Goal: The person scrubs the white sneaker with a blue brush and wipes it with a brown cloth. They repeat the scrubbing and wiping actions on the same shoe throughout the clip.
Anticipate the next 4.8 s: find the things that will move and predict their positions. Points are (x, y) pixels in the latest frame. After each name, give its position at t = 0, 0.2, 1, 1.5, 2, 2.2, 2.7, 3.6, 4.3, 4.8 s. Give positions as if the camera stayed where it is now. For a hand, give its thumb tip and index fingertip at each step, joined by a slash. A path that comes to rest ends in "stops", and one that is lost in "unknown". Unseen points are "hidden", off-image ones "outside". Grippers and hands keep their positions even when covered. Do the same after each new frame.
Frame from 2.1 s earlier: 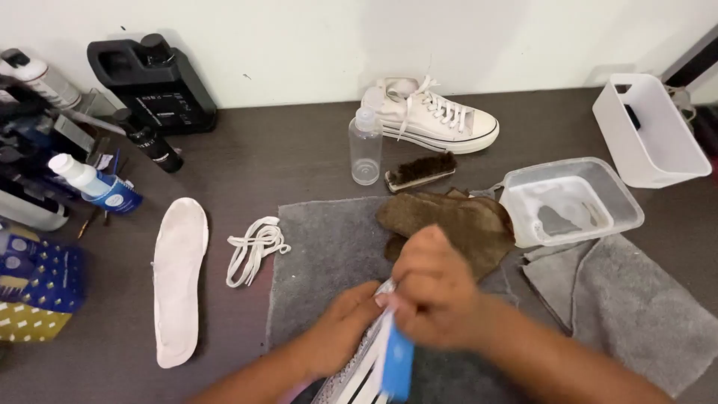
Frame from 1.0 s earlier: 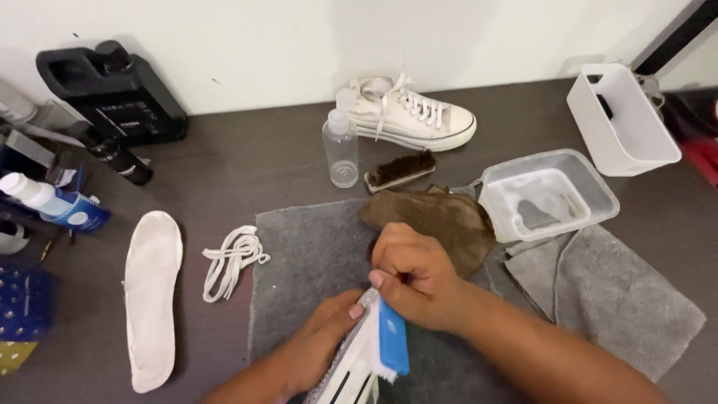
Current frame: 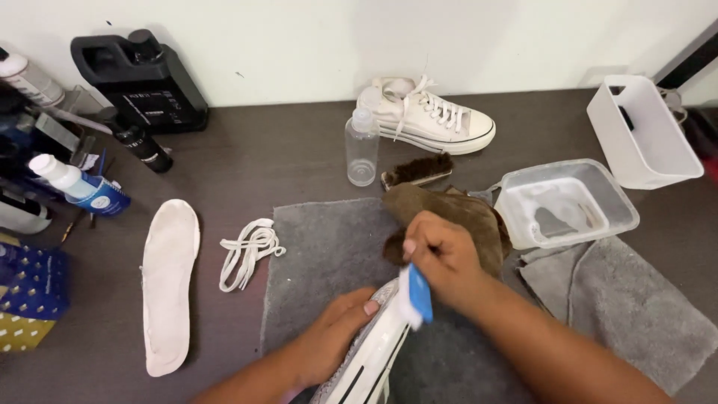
blue scrub brush with red handle: (417, 291) (418, 288) (421, 273) (418, 313) (421, 269) (419, 311) (423, 269) (423, 301) (419, 321) (423, 273)
left hand: (377, 300)/(380, 325) (377, 303)/(383, 321) (376, 301)/(378, 322) (378, 305)/(386, 322) (378, 302)/(385, 321) (381, 307)/(394, 319) (380, 305)/(394, 320) (383, 310)/(387, 326) (380, 306)/(378, 327) (379, 303)/(387, 322)
right hand: (407, 240)/(414, 262) (407, 239)/(412, 261) (411, 230)/(430, 250) (402, 255)/(420, 274) (413, 227)/(434, 246) (404, 256)/(423, 274) (414, 225)/(435, 244) (408, 246)/(418, 265) (410, 263)/(427, 280) (414, 228)/(427, 249)

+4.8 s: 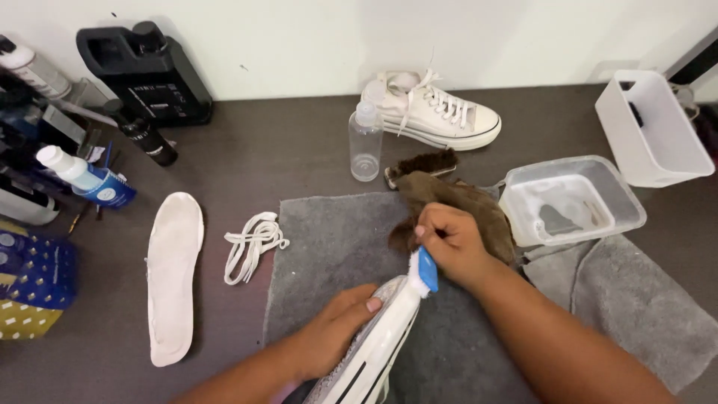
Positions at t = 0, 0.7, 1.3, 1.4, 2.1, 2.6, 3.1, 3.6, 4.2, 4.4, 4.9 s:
blue scrub brush with red handle: (425, 269) (425, 276) (424, 303) (424, 270) (424, 271) (423, 314) (425, 283) (415, 294) (409, 317) (403, 336) (406, 338)
left hand: (381, 299)/(389, 318) (380, 299)/(390, 316) (380, 300)/(387, 317) (378, 297)/(391, 315) (379, 297)/(384, 319) (377, 298)/(389, 316) (377, 292)/(377, 317) (372, 284)/(371, 311) (373, 285)/(378, 309) (376, 287)/(375, 314) (376, 288)/(387, 310)
right hand: (417, 224)/(429, 245) (416, 234)/(425, 254) (414, 249)/(415, 268) (420, 225)/(435, 248) (421, 226)/(432, 248) (419, 258)/(421, 273) (422, 233)/(421, 252) (427, 245)/(433, 261) (419, 261)/(425, 276) (410, 277)/(420, 287) (407, 278)/(421, 294)

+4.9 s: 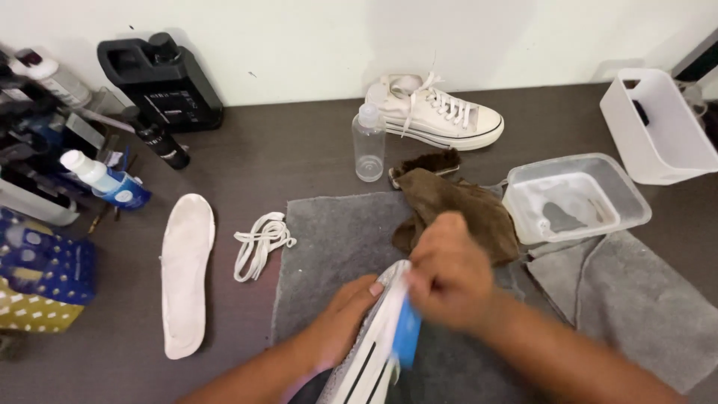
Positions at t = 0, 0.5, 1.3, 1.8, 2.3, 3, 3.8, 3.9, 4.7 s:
white sneaker without laces: (367, 341) (372, 338) (370, 340) (356, 363) (370, 344) (367, 344) (370, 341) (371, 338) (366, 336)
blue scrub brush with red handle: (406, 328) (425, 260) (414, 296) (382, 369) (411, 304) (414, 304) (423, 270) (426, 267) (420, 282)
left hand: (380, 282)/(390, 305) (383, 282)/(395, 303) (385, 286)/(391, 308) (389, 287)/(378, 312) (384, 283)/(394, 303) (384, 286)/(391, 305) (382, 288)/(387, 308) (382, 289)/(379, 312) (375, 287)/(371, 311)
right hand: (408, 270)/(422, 285) (427, 212)/(442, 233) (421, 240)/(431, 257) (378, 311)/(398, 319) (421, 244)/(429, 260) (403, 252)/(417, 270) (412, 228)/(421, 249) (416, 224)/(419, 248) (419, 231)/(417, 251)

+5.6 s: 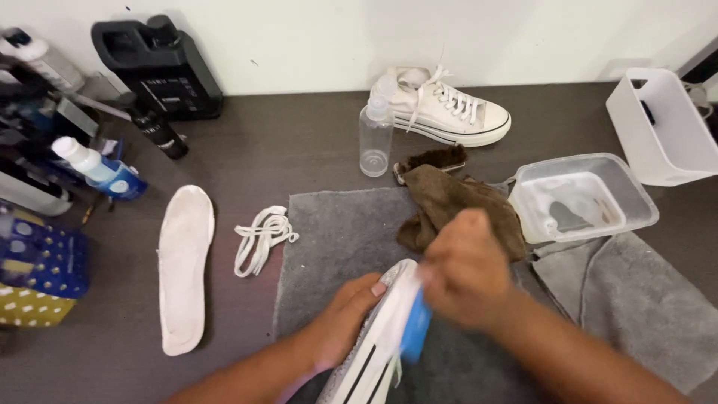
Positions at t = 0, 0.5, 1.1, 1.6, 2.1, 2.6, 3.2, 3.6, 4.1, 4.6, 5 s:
blue scrub brush with red handle: (415, 323) (435, 272) (409, 346) (433, 285) (422, 318) (441, 204) (371, 235) (358, 248) stops
brown cloth: (458, 203) (458, 203) (458, 203) (458, 203) (458, 203) (458, 203) (458, 203) (458, 203) (442, 221) (434, 216) (389, 271)
left hand: (383, 284)/(387, 306) (383, 285)/(393, 308) (390, 285)/(396, 311) (392, 288)/(405, 306) (391, 286)/(389, 312) (385, 285)/(389, 309) (381, 282)/(390, 305) (380, 281)/(395, 304) (381, 284)/(386, 310) (384, 284)/(391, 309) (390, 290)/(413, 284)
right hand: (425, 267)/(432, 275) (447, 222)/(456, 241) (404, 289)/(416, 291) (432, 235)/(446, 247) (429, 256)/(441, 266) (469, 188)/(451, 210) (391, 254)/(387, 239) (415, 232)/(413, 214) (456, 217)/(452, 187) (460, 248)/(449, 195) (433, 291)/(399, 241)

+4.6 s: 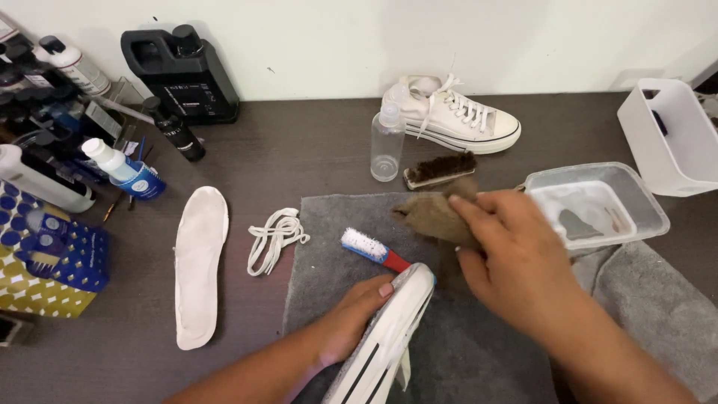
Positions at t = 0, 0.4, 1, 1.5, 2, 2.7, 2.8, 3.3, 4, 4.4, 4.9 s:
white sneaker without laces: (380, 338) (376, 350) (358, 373) (355, 396) (329, 400) (339, 402) (349, 394) (375, 344) (377, 343) (375, 344) (362, 363)
brown cloth: (442, 219) (393, 276) (347, 254) (352, 261) (383, 293) (390, 330) (397, 332) (475, 224) (439, 246) (431, 240) (345, 270)
left hand: (392, 285)/(398, 310) (398, 291)/(421, 286) (381, 278)/(410, 272) (374, 276)/(395, 275) (382, 280)/(395, 284) (397, 291)/(402, 303) (395, 290)/(401, 306) (389, 285)/(389, 308) (388, 286)/(401, 307) (388, 286)/(404, 307) (388, 285)/(413, 288)
right hand: (467, 251)/(458, 199) (440, 293)/(408, 243) (412, 313)/(376, 282) (399, 363)/(355, 328) (400, 403)/(363, 376) outside outside (510, 205)/(509, 161) (442, 224)/(444, 223) (446, 248)/(452, 206) (421, 303)/(400, 261)

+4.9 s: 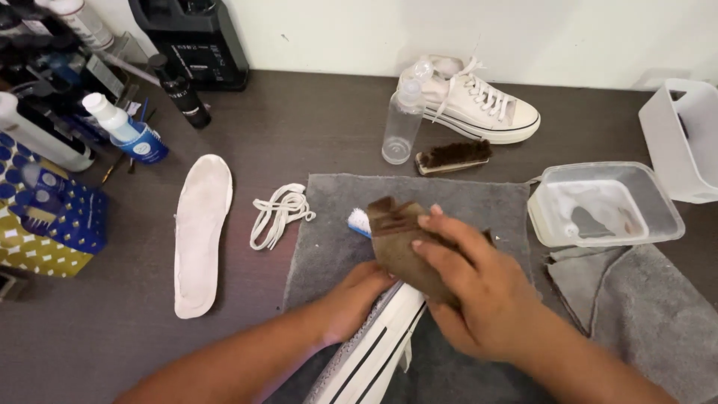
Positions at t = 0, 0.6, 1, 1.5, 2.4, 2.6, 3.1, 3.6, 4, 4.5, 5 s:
white sneaker without laces: (368, 346) (404, 298) (361, 359) (404, 282) (414, 277) (360, 367) (368, 354) (377, 341) (419, 288) (373, 346) (335, 377)
brown cloth: (413, 247) (357, 359) (394, 271) hidden hidden (398, 290) (380, 294) (418, 264) (364, 332) (413, 277) (388, 289)
left hand: (400, 270)/(424, 275) (406, 266)/(407, 288) (395, 259)/(408, 273) (395, 262)/(407, 275) (415, 309)/(434, 314) (413, 322)/(426, 330) (399, 292)/(402, 312) (404, 282)/(427, 283) (364, 240)/(342, 226) (403, 293)/(421, 296) (401, 280)/(419, 269)
right hand: (436, 291)/(419, 246) outside/(339, 395) (427, 342)/(396, 294) unknown

